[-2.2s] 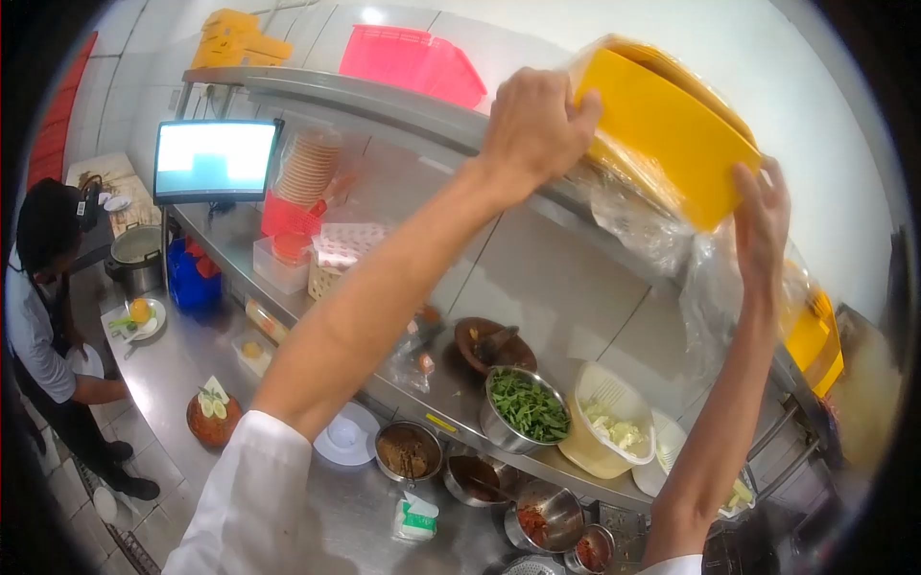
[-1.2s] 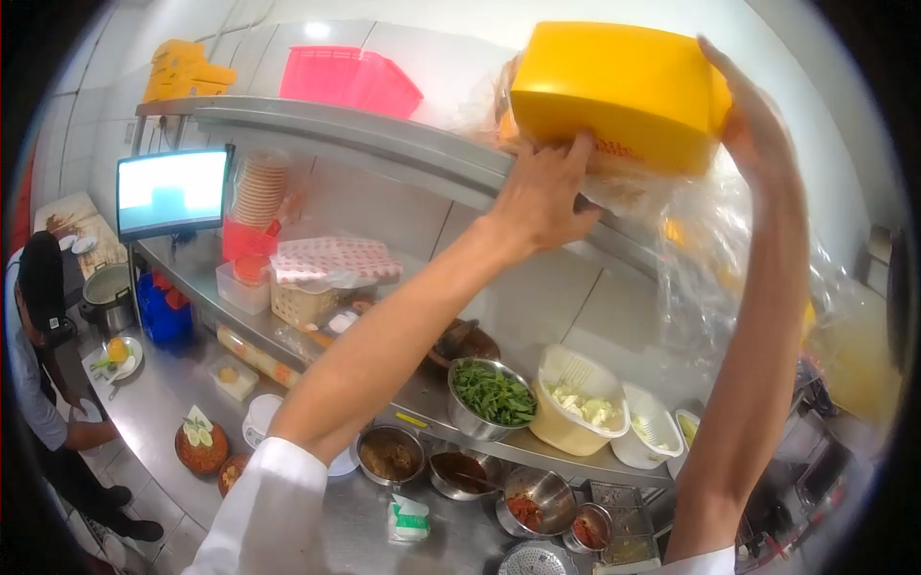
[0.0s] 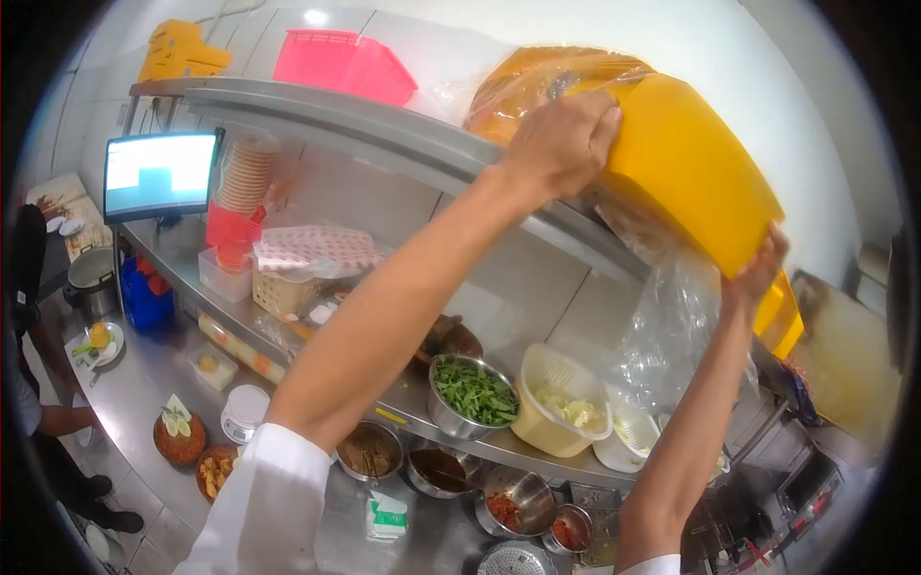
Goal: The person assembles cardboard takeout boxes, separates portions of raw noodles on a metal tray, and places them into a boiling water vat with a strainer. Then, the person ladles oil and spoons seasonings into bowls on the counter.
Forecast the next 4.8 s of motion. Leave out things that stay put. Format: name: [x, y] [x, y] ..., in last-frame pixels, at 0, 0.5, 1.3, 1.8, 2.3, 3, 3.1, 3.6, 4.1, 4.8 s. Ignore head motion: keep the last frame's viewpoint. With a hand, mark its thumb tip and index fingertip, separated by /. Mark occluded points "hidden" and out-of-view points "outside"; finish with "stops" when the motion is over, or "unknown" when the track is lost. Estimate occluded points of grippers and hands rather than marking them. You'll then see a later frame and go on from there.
yellow cardboard takeout box: [691, 170] [711, 179] outside hidden hidden hidden hidden hidden hidden hidden
left hand: [613, 118]/[602, 124] [624, 145]/[604, 90] outside unknown
right hand: [773, 230]/[763, 209] [797, 225]/[780, 207] unknown

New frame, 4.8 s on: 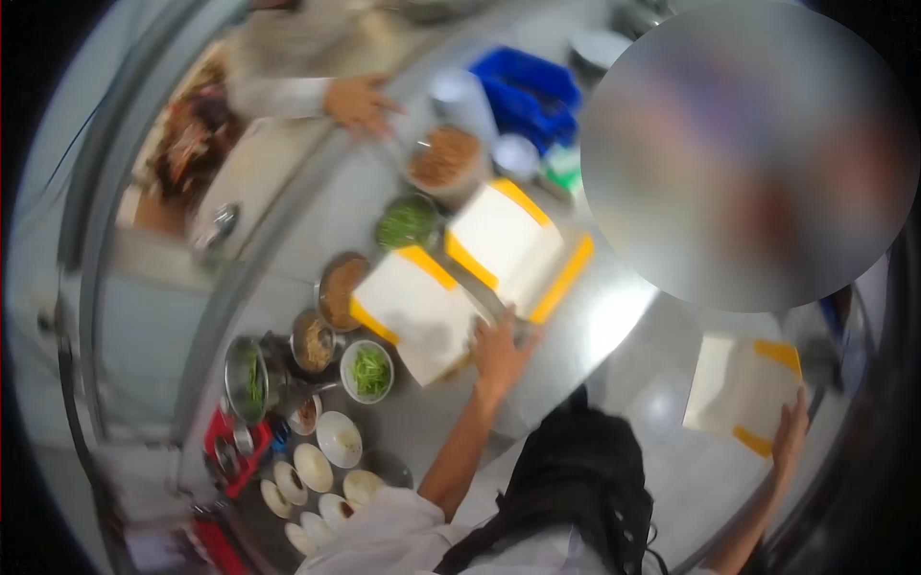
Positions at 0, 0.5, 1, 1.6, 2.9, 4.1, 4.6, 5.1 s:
yellow cardboard takeout box: [515, 252] [514, 246] [466, 254] [466, 254] [466, 254] [466, 254] hidden hidden
yellow cardboard takeout box: [741, 391] [635, 403] [576, 360] hidden hidden hidden hidden hidden
left hand: [530, 328]/[504, 302] [529, 315]/[519, 308] [524, 380]/[513, 361] [472, 489]/[470, 488] [531, 532]/[534, 530] outside outside outside
right hand: [788, 383]/[796, 360] [666, 422]/[674, 416] [571, 366]/[574, 358] [564, 425]/[558, 430] [342, 121]/[351, 101] outside outside outside

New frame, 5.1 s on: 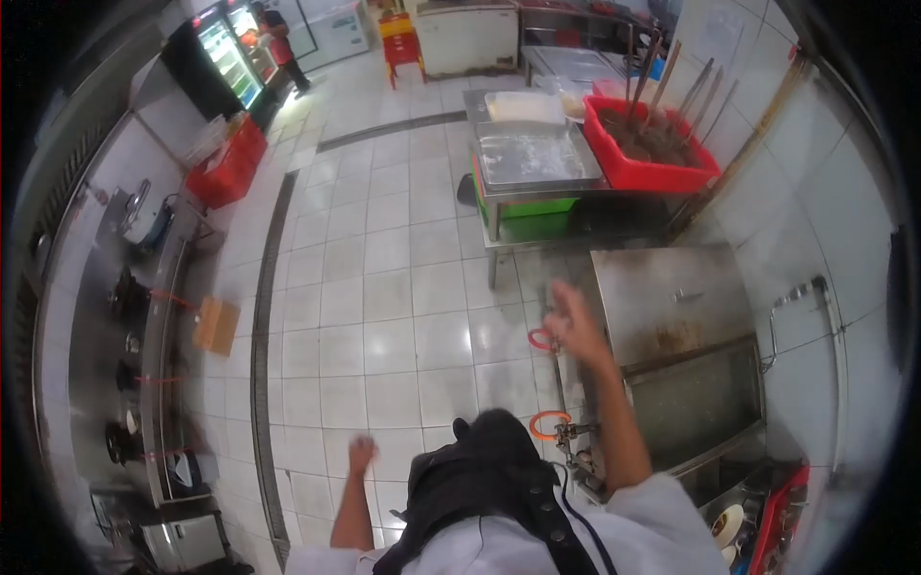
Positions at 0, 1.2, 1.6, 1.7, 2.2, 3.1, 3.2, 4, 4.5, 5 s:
left hand: [376, 447]/[374, 443] [374, 239]/[374, 242] [374, 153]/[377, 159] [388, 147]/[396, 151] [348, 141]/[350, 138] [207, 277]/[223, 270] [172, 272]/[184, 268] [106, 197]/[97, 201] [103, 315]/[90, 326] [79, 301]/[45, 287]
right hand: [552, 321]/[559, 286] [665, 122]/[676, 129] [573, 115]/[581, 115] [495, 97]/[499, 96] [358, 146]/[345, 162] [400, 225]/[408, 224] [390, 227]/[398, 226] [331, 235]/[336, 235] [284, 284]/[288, 280] [295, 369]/[294, 368]

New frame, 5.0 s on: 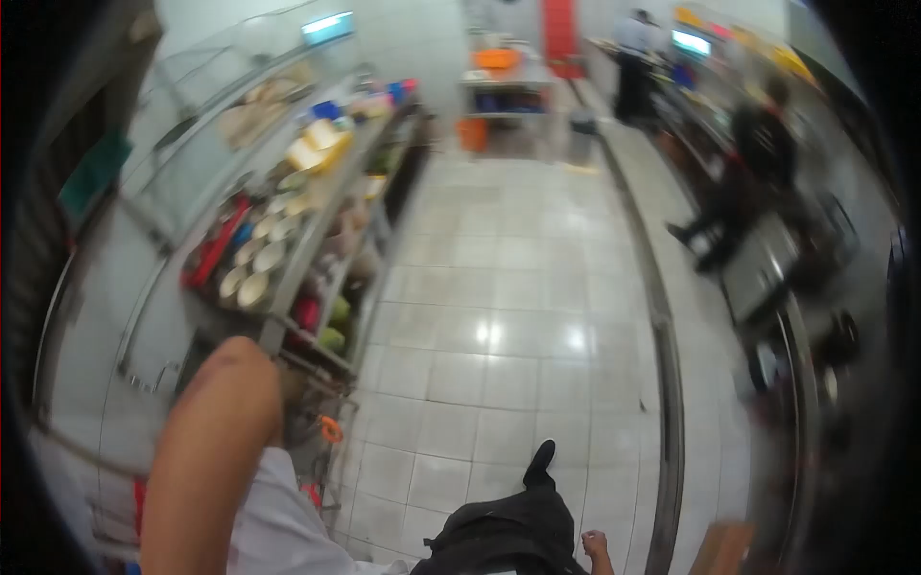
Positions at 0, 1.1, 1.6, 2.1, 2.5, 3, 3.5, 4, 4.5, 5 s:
right hand: [580, 533]/[583, 533] [542, 324]/[545, 329] [531, 280]/[532, 284] [524, 196]/[525, 201] [523, 218]/[524, 222] [518, 219]/[520, 222] [517, 216]/[519, 219] [491, 205]/[493, 208] [449, 246]/[452, 248] [317, 401]/[321, 398]

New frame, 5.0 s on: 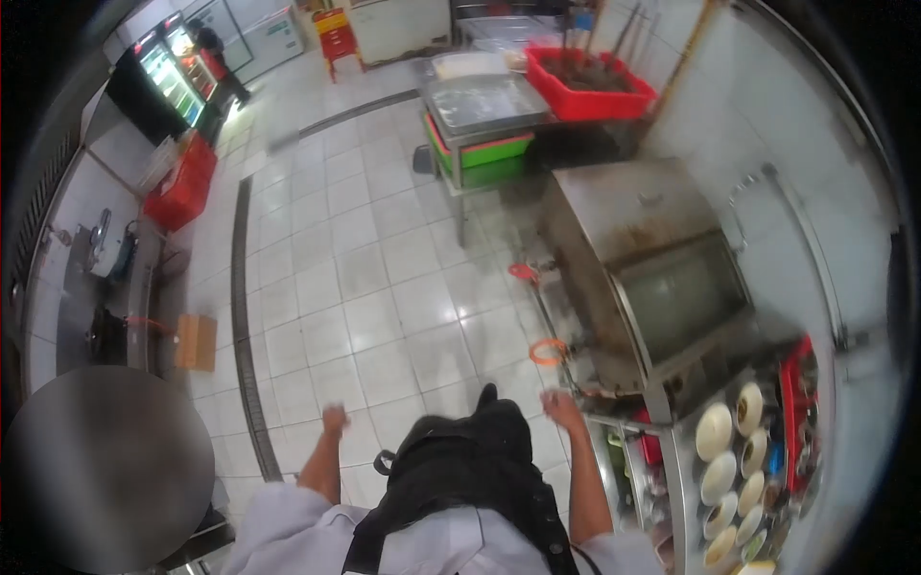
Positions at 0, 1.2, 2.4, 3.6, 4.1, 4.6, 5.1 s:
clear plastic bag of raw noodles: [515, 62] [515, 62] [465, 79] [499, 190] [589, 471] outside outside
left hand: [349, 416]/[345, 413] [459, 42]/[457, 49] [458, 59]/[476, 66] [518, 153]/[512, 181] [634, 448]/[611, 462] outside outside
right hand: [542, 396]/[544, 400] [582, 59]/[590, 65] [459, 55]/[483, 68] [498, 199]/[519, 211] [349, 426]/[352, 439] [483, 570]/[478, 569] outside

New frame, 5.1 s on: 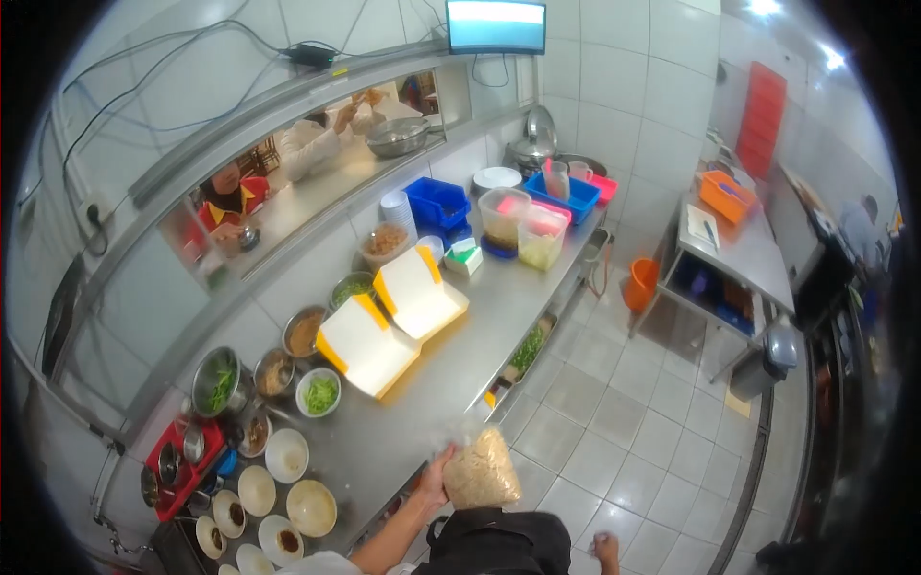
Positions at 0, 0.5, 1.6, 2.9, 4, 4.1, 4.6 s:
clear plastic bag of raw noodles: [481, 471] [557, 337] [546, 242] [562, 315] hidden hidden outside
left hand: [450, 446]/[473, 452] [534, 313]/[555, 317] [520, 228]/[537, 233] [556, 311]/[541, 319] [420, 524]/[407, 533] [414, 564]/[403, 572] outside
right hand: [594, 537]/[593, 539] [619, 449]/[619, 454] [624, 346]/[622, 351] [570, 302]/[548, 304] [446, 554]/[434, 553] outside outside

